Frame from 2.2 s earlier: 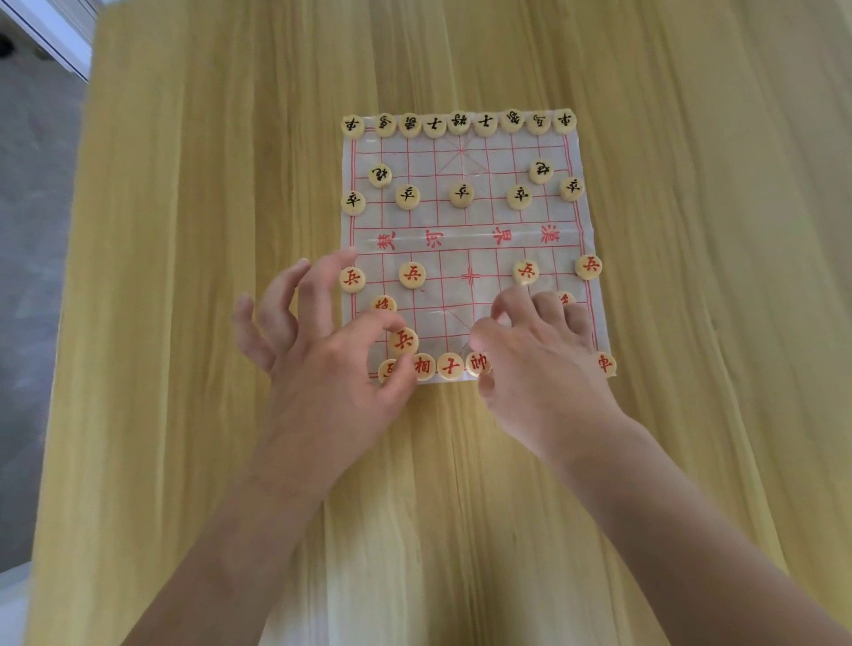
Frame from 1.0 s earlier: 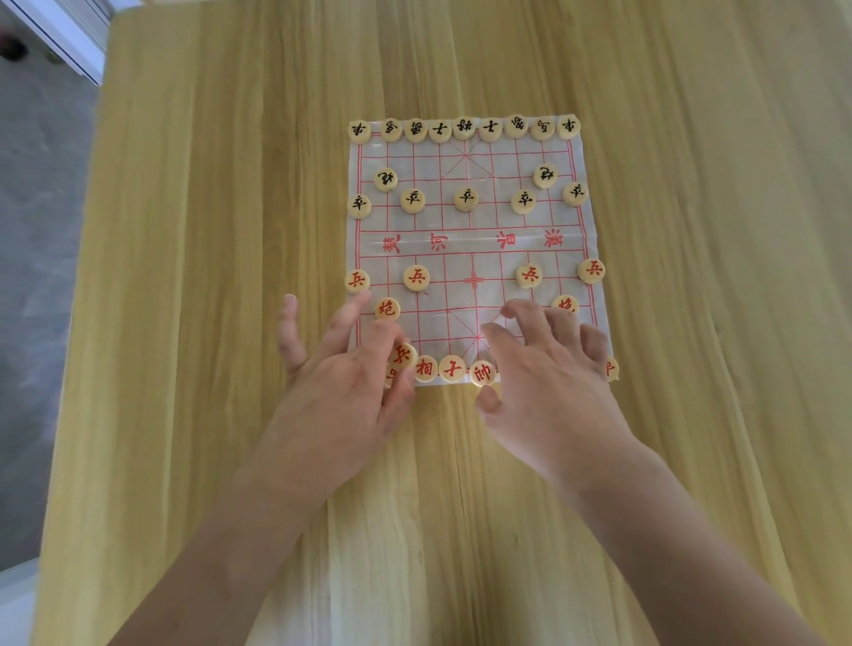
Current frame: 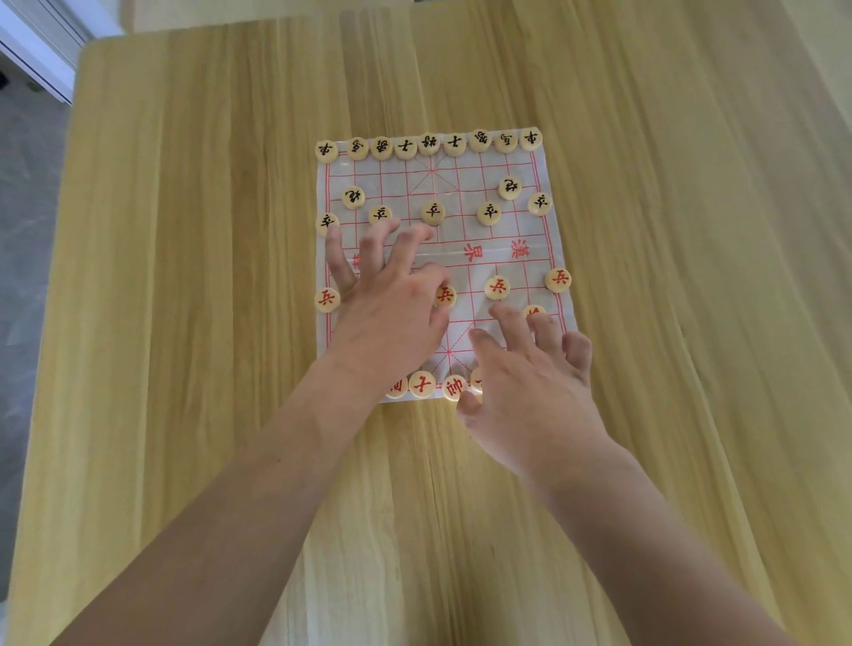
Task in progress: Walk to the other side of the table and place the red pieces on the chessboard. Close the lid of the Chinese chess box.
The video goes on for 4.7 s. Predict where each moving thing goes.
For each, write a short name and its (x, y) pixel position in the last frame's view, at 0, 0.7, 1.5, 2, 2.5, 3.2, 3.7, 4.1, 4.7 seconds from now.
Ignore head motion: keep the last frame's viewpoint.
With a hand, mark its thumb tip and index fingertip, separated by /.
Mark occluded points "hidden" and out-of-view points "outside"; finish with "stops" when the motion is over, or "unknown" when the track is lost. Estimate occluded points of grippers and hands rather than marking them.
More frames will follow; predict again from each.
left hand: (442, 303)/(435, 292) (438, 306)/(435, 284) (484, 305)/(479, 257) (706, 303)/(694, 245) outside outside outside outside outside
right hand: (460, 381)/(466, 327) (461, 380)/(472, 329) (528, 386)/(537, 322) (757, 396)/(784, 325) outside outside outside outside outside

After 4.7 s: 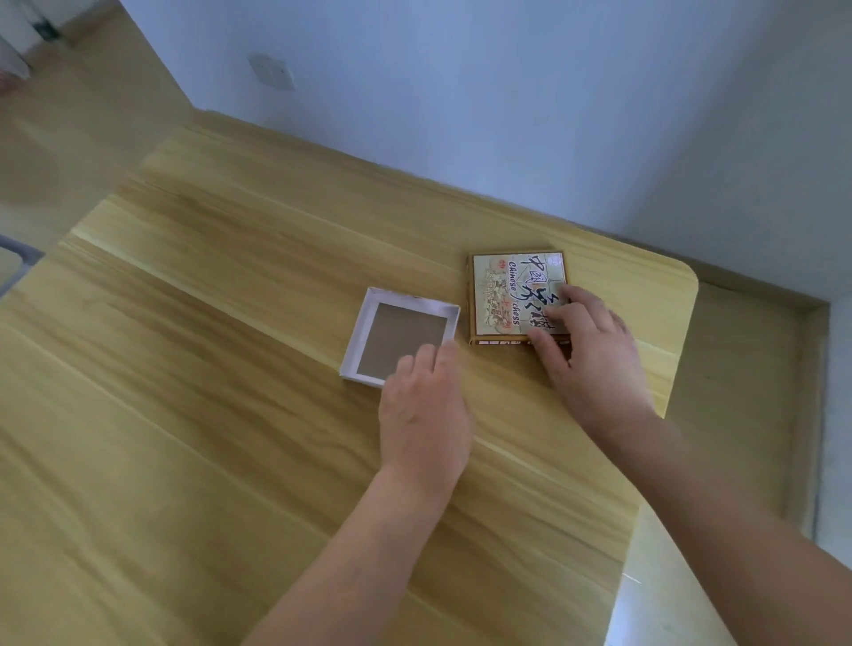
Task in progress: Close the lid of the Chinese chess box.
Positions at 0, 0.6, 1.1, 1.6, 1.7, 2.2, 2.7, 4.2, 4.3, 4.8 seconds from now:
white cardboard chess box base: (401, 340) (468, 372) (476, 389) (476, 389) (476, 389) (476, 389) hidden hidden hidden hidden
printed Chinese chess box lid: (519, 297) (582, 287) (586, 279) (604, 267) (597, 265) (512, 319) (482, 369) (490, 369) (492, 371) (498, 375)
left hand: (440, 394)/(447, 350) (519, 401)/(527, 369) (540, 279)/(547, 241) (550, 261)/(556, 242) (555, 242)/(555, 213) (455, 288)/(451, 323) (439, 344)/(428, 364) (452, 347)/(424, 328) (455, 345)/(428, 325) (475, 370)/(450, 319)
right hand: (535, 327)/(545, 315) (611, 312)/(633, 278) (624, 300)/(644, 262) (635, 296)/(644, 250) (646, 291)/(653, 243) (579, 312)/(574, 287) (533, 380)/(530, 334) (544, 419)/(543, 349) (545, 420)/(540, 356) (550, 442)/(542, 353)

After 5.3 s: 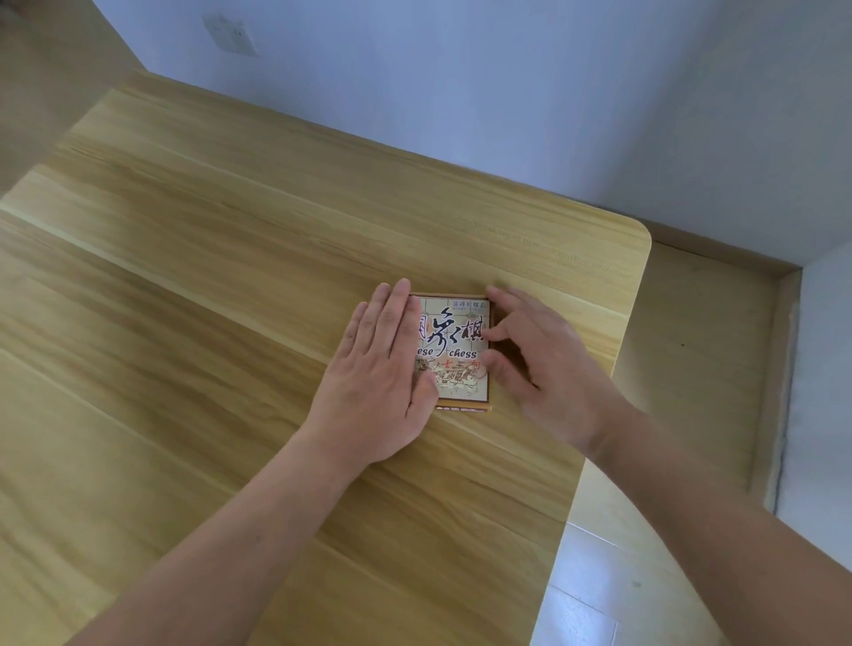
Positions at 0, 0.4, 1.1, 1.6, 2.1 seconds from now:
printed Chinese chess box lid: (438, 350) (439, 348) (554, 264) (588, 249) (583, 244)
left hand: (425, 368)/(409, 300) (452, 364)/(431, 301) (517, 237)/(513, 206) (549, 219)/(540, 206) (530, 201)/(526, 202)
right hand: (484, 351)/(484, 334) (481, 348)/(482, 306) (564, 317)/(596, 269) (591, 302)/(624, 253) (610, 267)/(640, 223)

